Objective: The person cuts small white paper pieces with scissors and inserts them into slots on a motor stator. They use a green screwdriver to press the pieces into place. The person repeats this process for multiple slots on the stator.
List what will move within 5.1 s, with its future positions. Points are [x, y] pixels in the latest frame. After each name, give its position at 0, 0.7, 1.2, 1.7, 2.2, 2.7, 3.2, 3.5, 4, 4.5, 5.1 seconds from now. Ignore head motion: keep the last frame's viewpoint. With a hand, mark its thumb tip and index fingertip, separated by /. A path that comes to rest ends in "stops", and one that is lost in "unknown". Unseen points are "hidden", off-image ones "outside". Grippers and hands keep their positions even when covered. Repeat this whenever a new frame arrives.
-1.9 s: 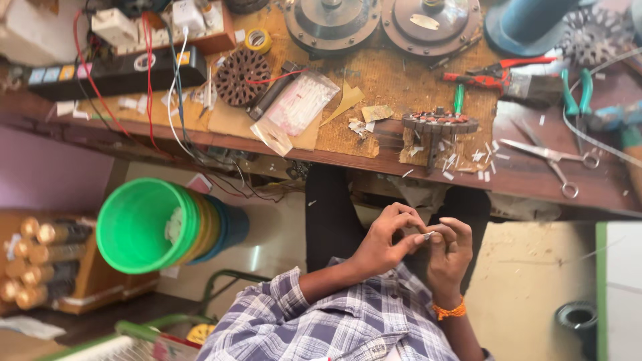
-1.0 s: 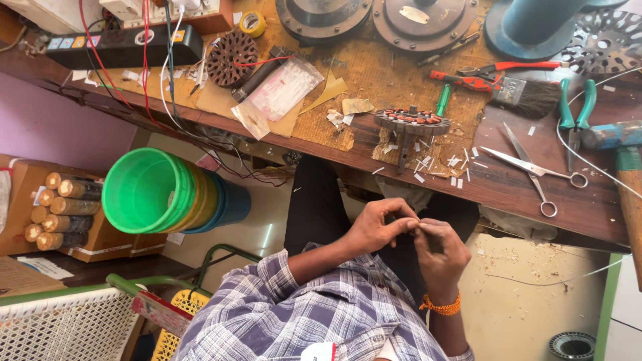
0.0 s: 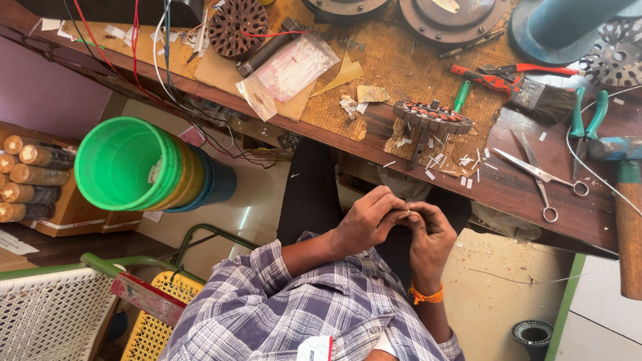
left hand: [403, 213]/[403, 207] [415, 212]/[415, 202] [421, 236]/[430, 223] [415, 245]/[419, 231] [419, 246]/[417, 237] [431, 262]/[427, 252] [428, 242]/[431, 229] [425, 238]/[426, 221] [427, 237]/[425, 219] [426, 236]/[425, 218] [431, 240]/[440, 213]
right hand: [410, 211]/[410, 207] [416, 212]/[420, 210] [431, 231]/[431, 228] [425, 234]/[424, 235] [421, 240]/[418, 243] [433, 255]/[429, 258] [435, 237]/[422, 223] [430, 231]/[421, 221] [429, 229]/[421, 222] [427, 228]/[420, 220] [435, 222]/[425, 215]

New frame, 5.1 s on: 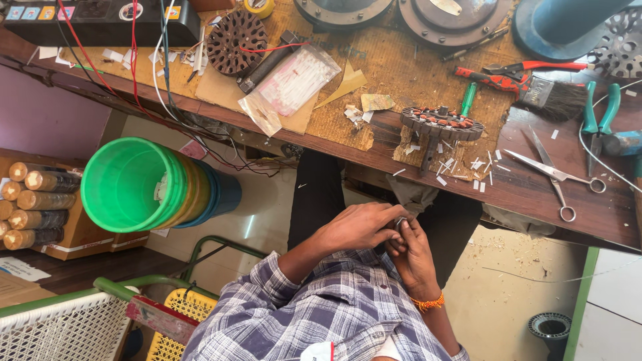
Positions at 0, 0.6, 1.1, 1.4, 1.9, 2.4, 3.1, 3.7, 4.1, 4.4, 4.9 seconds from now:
copper-wound motor stator with shaft: [441, 123] [441, 123] [441, 123] [441, 123] [416, 143] [430, 136] [431, 153] [413, 156] [403, 160] [403, 155] [399, 150]
small white paper piece: [401, 221] [408, 223] [395, 230] [393, 232] [389, 230] [400, 227] [417, 243] [469, 196] [427, 178] [413, 168] [407, 170]
left hand: [397, 237]/[405, 214] [398, 201]/[404, 188] [401, 159]/[408, 136] [405, 160]/[420, 121] [401, 149]/[419, 115] [428, 137]/[458, 100] [450, 144]/[447, 86] [425, 154]/[431, 128] [409, 161]/[414, 134] [412, 159]/[422, 129] [417, 154]/[428, 132]
right hand: [405, 221]/[397, 215] [411, 224]/[414, 218] [399, 230]/[398, 225] [398, 232]/[396, 227] [393, 231]/[391, 225] [404, 228]/[401, 222] [420, 245]/[423, 236] [469, 193]/[478, 194] [427, 178]/[433, 180] [418, 168]/[422, 168] [415, 164]/[421, 168]

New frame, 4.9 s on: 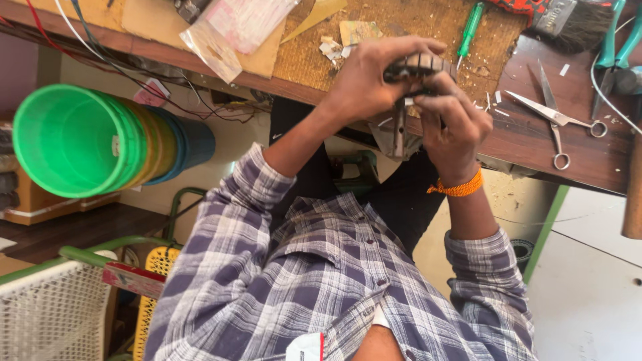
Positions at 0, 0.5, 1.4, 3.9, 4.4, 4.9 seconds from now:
small white paper piece: [409, 101] [445, 71] [432, 95] hidden hidden hidden
left hand: [420, 82]/[436, 54] [436, 75]/[447, 52] [407, 97]/[425, 74] unknown
right hand: [418, 93]/[425, 98] [449, 73]/[458, 76] [438, 98]/[446, 97] unknown

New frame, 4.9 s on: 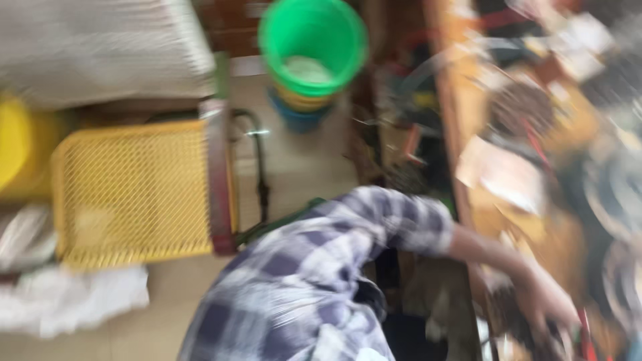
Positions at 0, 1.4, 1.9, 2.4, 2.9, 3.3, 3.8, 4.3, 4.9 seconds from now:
copper-wound motor stator with shaft: hidden [489, 330] [475, 329] [486, 320] [492, 302] [492, 300] [499, 316] [492, 312] [529, 334]
left hand: [536, 342]/[556, 336] [479, 338]/[501, 320] [457, 333]/[476, 319] [473, 326]/[490, 307] [481, 306]/[508, 302] [481, 305]/[513, 287] [485, 314]/[513, 307] [470, 314]/[510, 312] [511, 329]/[546, 330]
right hand: [543, 331]/[561, 333] [490, 341]/[501, 341] [474, 342]/[495, 342] [480, 333]/[511, 332] [484, 315]/[532, 313] [487, 315]/[512, 314] [491, 326]/[517, 326] [492, 322]/[518, 326] outside

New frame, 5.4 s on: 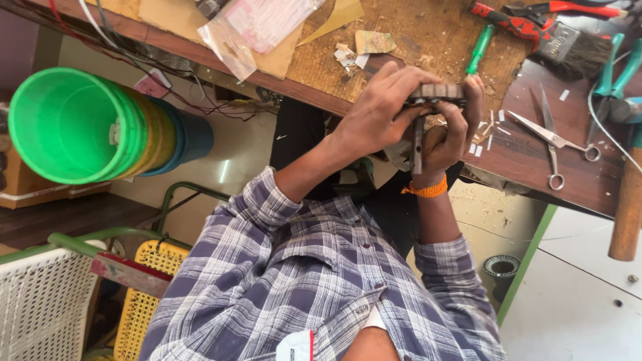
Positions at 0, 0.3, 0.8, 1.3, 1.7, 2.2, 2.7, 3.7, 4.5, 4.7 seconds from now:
copper-wound motor stator with shaft: [429, 95] [427, 90] [418, 96] [412, 98] [409, 98] [427, 75] [431, 80] [424, 99] [444, 70] [444, 74]
green screwdriver: [476, 56] [476, 56] [482, 47] [484, 114] [430, 117] [456, 99] [533, 120] [504, 138] [445, 155] [589, 145]
left hand: [421, 110]/[433, 83] [418, 101]/[425, 75] [417, 108]/[423, 78] [402, 112]/[421, 76] [405, 91]/[409, 61] [429, 110]/[415, 59] [416, 93]/[427, 61] [414, 115]/[442, 83] [444, 81]/[453, 51] [448, 85]/[456, 55]
right hand: [449, 114]/[443, 101] [467, 111]/[474, 89] [465, 47]/[508, 0] [478, 113]/[492, 89] [416, 119]/[427, 93] [439, 99]/[444, 84] [524, 114]/[590, 96] [474, 119]/[538, 112] [433, 154]/[455, 132] [603, 162]/outside

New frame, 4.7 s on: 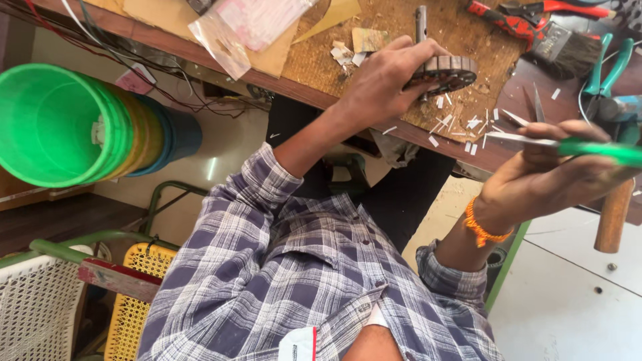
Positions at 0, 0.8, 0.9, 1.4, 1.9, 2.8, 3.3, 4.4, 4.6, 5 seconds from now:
copper-wound motor stator with shaft: [433, 74] [433, 82] [429, 83] [438, 85] [437, 76] [425, 67] [428, 102] [486, 67] [469, 73] [463, 74]
green screwdriver: [574, 147] [510, 96] [503, 97] [492, 116] [515, 74] [524, 26] hidden hidden hidden hidden
left hand: [437, 85]/[445, 56] [435, 96]/[445, 67] [434, 97]/[445, 67] [437, 96]/[448, 69] [441, 88]/[448, 58] [419, 83]/[435, 37] [405, 102]/[445, 56] [476, 71]/[475, 33] [480, 67]/[474, 9] [353, 50]/[340, 26]
right hand: [586, 161]/[628, 136] [494, 86]/[570, 73] [489, 89]/[557, 75] [482, 106]/[543, 98] [503, 64]/[572, 50] [541, 25]/outside [432, 116]/[433, 80] [483, 73]/[498, 56] [477, 65]/[486, 45] [476, 64]/[489, 45]

